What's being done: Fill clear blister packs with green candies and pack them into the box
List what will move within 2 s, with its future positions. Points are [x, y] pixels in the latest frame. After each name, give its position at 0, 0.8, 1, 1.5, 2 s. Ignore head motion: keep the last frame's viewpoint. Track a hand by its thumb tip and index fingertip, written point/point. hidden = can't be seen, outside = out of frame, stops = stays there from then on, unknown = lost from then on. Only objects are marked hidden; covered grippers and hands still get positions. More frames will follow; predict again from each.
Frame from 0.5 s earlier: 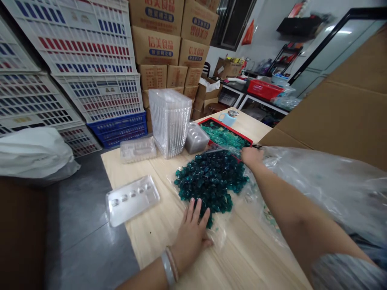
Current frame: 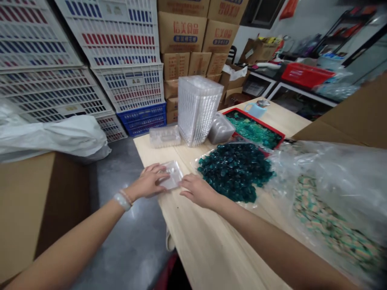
clear blister tray: hidden hidden [168, 175] [228, 283] [238, 281]
left hand: [166, 190]/[169, 176] [165, 192]/[170, 178] [163, 184]/[164, 167] [168, 198]/[173, 185] [168, 195]/[170, 193]
right hand: [185, 191]/[182, 186] [174, 187]/[174, 187] [175, 186]/[174, 188] [214, 249]/[214, 246] [180, 195]/[178, 196]

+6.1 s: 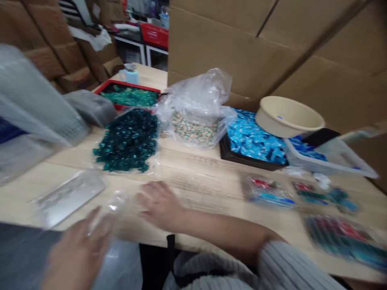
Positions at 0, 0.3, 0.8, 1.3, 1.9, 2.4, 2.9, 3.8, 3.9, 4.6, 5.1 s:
clear blister tray: [158, 205] [197, 193] [199, 200] [180, 208] [172, 201] stops
clear blister tray: [108, 216] [142, 213] [151, 206] [136, 215] [134, 213] stops
green candy: hidden hidden hidden hidden hidden [153, 164] [153, 158] [145, 167] [160, 171] [174, 180] [170, 183]
left hand: [117, 231]/[122, 219] [162, 216]/[155, 203] [165, 205]/[166, 205] [149, 195]/[149, 198] [137, 172]/[134, 171] [149, 165]/[148, 165] [148, 162]/[147, 155] [145, 166]/[146, 169] [157, 169]/[157, 174] [165, 204]/[174, 195] [164, 191]/[165, 186]
right hand: [137, 216]/[134, 196] [185, 205]/[183, 186] [195, 210]/[192, 199] [178, 218]/[173, 209] [145, 168]/[145, 168] [153, 167]/[153, 170] [151, 160]/[152, 160] [145, 158]/[142, 157] [155, 172]/[150, 170] [169, 183]/[168, 182] [169, 189]/[164, 187]

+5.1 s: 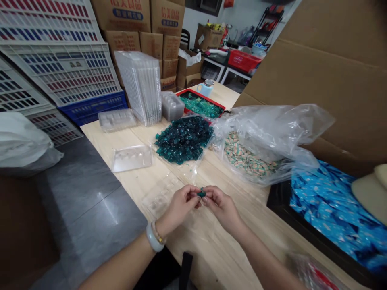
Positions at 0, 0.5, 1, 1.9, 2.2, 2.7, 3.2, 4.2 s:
green candy: hidden [205, 199] [204, 195] [205, 217] [202, 198] stops
green candy: hidden hidden hidden hidden hidden hidden [188, 157] [201, 182]
left hand: [200, 197]/[201, 193] [207, 199]/[208, 194] [200, 200]/[205, 192] [208, 216]/[209, 223] [196, 220]/[200, 219] [179, 163]/[181, 158] [186, 157]/[187, 158] [206, 183]/[205, 188]
right hand: [204, 199]/[201, 194] [207, 197]/[203, 202] [208, 204]/[203, 204] [210, 218]/[206, 215] [203, 199]/[199, 198] [194, 171]/[190, 169] [190, 157]/[189, 155] [207, 187]/[206, 190]

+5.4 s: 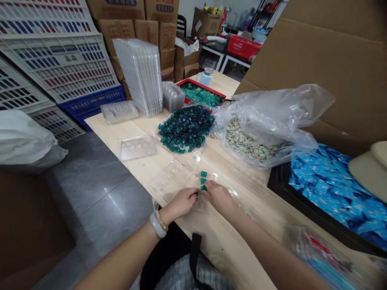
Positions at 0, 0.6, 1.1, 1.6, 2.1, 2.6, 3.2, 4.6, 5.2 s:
green candy: [203, 188] [206, 190] [210, 191] [210, 192] [210, 200] [207, 190] [207, 191] [218, 192] [208, 187]
left hand: [196, 196]/[204, 197] [195, 195]/[202, 199] [198, 197]/[202, 200] [208, 191]/[211, 193] [216, 197]/[213, 198] [201, 197]/[205, 192] [204, 192]/[202, 190] [215, 185]/[216, 194] [216, 197]/[212, 199]
right hand: [204, 191]/[204, 189] [207, 191]/[205, 193] [212, 194]/[210, 190] [216, 198]/[210, 194] [215, 206]/[212, 199] [210, 193]/[204, 191] [211, 190]/[206, 188] [222, 192]/[219, 189] [216, 198]/[213, 193]

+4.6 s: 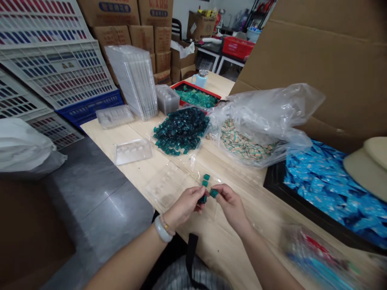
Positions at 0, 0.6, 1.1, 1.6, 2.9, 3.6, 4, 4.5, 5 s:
green candy: [213, 193] [203, 188] stops
green candy: hidden hidden [191, 196] [205, 197] [200, 202] stops
green candy: hidden hidden hidden hidden hidden hidden hidden [187, 149] [182, 157]
left hand: [207, 187]/[209, 196] [208, 199]/[205, 201] [195, 198]/[199, 197] [202, 200]/[210, 191] [194, 210]/[196, 212] [189, 204]/[193, 205] [179, 151]/[180, 152] [189, 149]/[191, 148] [181, 156]/[186, 157]
right hand: [215, 193]/[212, 191] [208, 200]/[206, 195] [204, 199]/[200, 200] [205, 196]/[207, 200] [200, 206]/[199, 204] [207, 206]/[204, 199] [187, 152]/[184, 153] [190, 147]/[192, 149] [184, 153]/[185, 154]

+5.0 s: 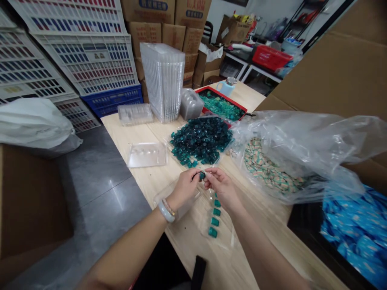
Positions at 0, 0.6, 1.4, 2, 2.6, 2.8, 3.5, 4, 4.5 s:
green candy: [202, 176] [188, 182] [186, 183] [186, 183] [186, 183] [186, 183] [186, 183] [186, 183] hidden
green candy: hidden [173, 187] [188, 199] [190, 201] [193, 204] [189, 204] [183, 188] [185, 185] hidden
left hand: [200, 174]/[206, 176] [175, 190]/[180, 182] [194, 203]/[189, 193] [195, 206]/[192, 197] [194, 203]/[191, 209] [190, 199]/[187, 211] [180, 200]/[182, 190] [183, 189]/[184, 186] [191, 162]/[192, 164]
right hand: [207, 173]/[206, 172] [188, 181]/[188, 183] [192, 203]/[192, 202] [193, 207]/[195, 200] [195, 206]/[195, 198] [190, 211]/[188, 205] [191, 191]/[188, 185] [189, 184]/[185, 184] [198, 165]/[193, 164]

